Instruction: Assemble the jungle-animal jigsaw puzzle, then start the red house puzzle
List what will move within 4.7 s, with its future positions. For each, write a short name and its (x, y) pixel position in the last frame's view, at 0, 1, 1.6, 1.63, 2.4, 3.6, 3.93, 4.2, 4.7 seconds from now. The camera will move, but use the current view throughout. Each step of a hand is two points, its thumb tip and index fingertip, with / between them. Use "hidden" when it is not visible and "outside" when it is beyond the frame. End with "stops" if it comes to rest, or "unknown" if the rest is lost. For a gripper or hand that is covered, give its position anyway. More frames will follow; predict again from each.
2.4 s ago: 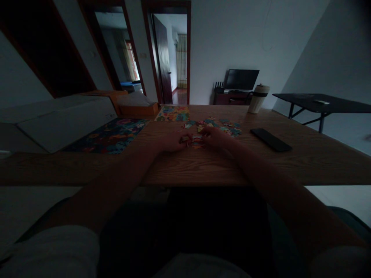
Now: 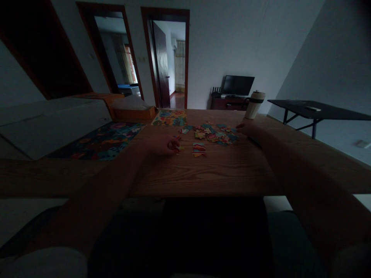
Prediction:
right hand: (234, 129)/(234, 128) (227, 145)/(228, 140) (232, 133)/(231, 134) (231, 136)/(231, 136) (218, 150)/(216, 145) (218, 147)/(217, 145) (221, 138)/(219, 139) (224, 136)/(221, 137) (222, 140)/(216, 140)

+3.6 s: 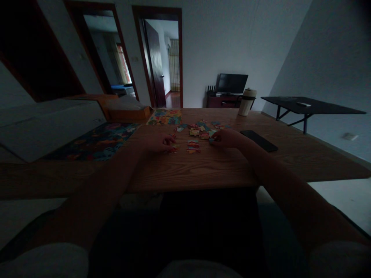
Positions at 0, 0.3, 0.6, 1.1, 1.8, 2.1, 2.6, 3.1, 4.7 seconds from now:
left hand: (175, 151)/(176, 145) (175, 151)/(176, 145) (176, 151)/(176, 145) (166, 150)/(170, 151) (169, 154)/(173, 145) (173, 148)/(177, 143) (191, 148)/(193, 142) (181, 153)/(184, 143) (163, 145)/(164, 144)
right hand: (212, 144)/(211, 143) (214, 135)/(213, 136) (218, 133)/(214, 135) (216, 137)/(210, 137) (213, 151)/(208, 146) (208, 158)/(205, 153) (199, 148)/(196, 150) (195, 137)/(192, 134) (194, 144)/(195, 145)

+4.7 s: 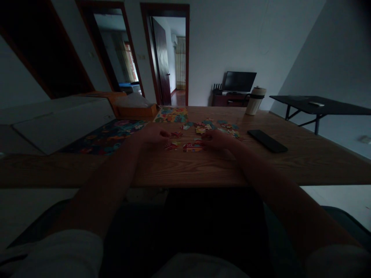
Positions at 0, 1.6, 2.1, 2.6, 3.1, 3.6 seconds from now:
yellow and red puzzle piece: hidden hidden (203, 143) (208, 158) (219, 149) hidden
left hand: (170, 141)/(170, 141) (200, 144)/(200, 131) (192, 151)/(196, 150) (186, 141)/(189, 137) (169, 143)/(173, 136) (182, 140)/(182, 132)
right hand: (200, 142)/(201, 143) (198, 134)/(199, 138) (204, 142)/(202, 140) (205, 153)/(203, 153) (217, 147)/(215, 149) (203, 148)/(198, 144)

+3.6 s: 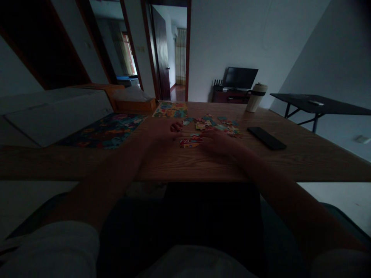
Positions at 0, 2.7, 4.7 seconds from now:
left hand: (181, 135)/(181, 127) (181, 135)/(177, 127) (194, 151)/(193, 152)
right hand: (202, 144)/(197, 140) (202, 146)/(198, 145) (196, 153)/(199, 152)

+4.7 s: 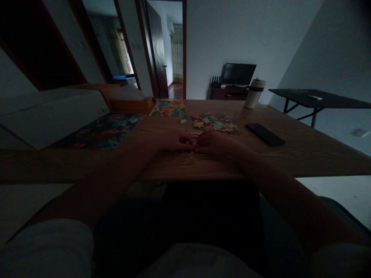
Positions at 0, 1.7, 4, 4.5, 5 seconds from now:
left hand: (192, 149)/(192, 150) (192, 151)/(195, 145) (186, 133)/(186, 128) unknown

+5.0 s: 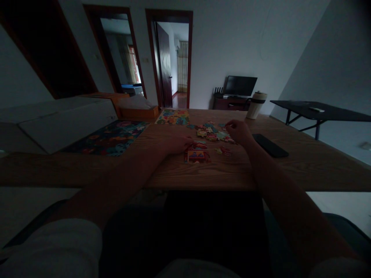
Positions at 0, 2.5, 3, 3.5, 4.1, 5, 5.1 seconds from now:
red house puzzle section: hidden hidden hidden (192, 156) (184, 157) (186, 155) (186, 155)
right hand: (227, 127)/(225, 128) (227, 130)/(225, 133) (215, 137)/(212, 137) (227, 132)/(224, 132) (231, 140)/(230, 136) (211, 151)/(211, 151) (211, 153)/(210, 152)

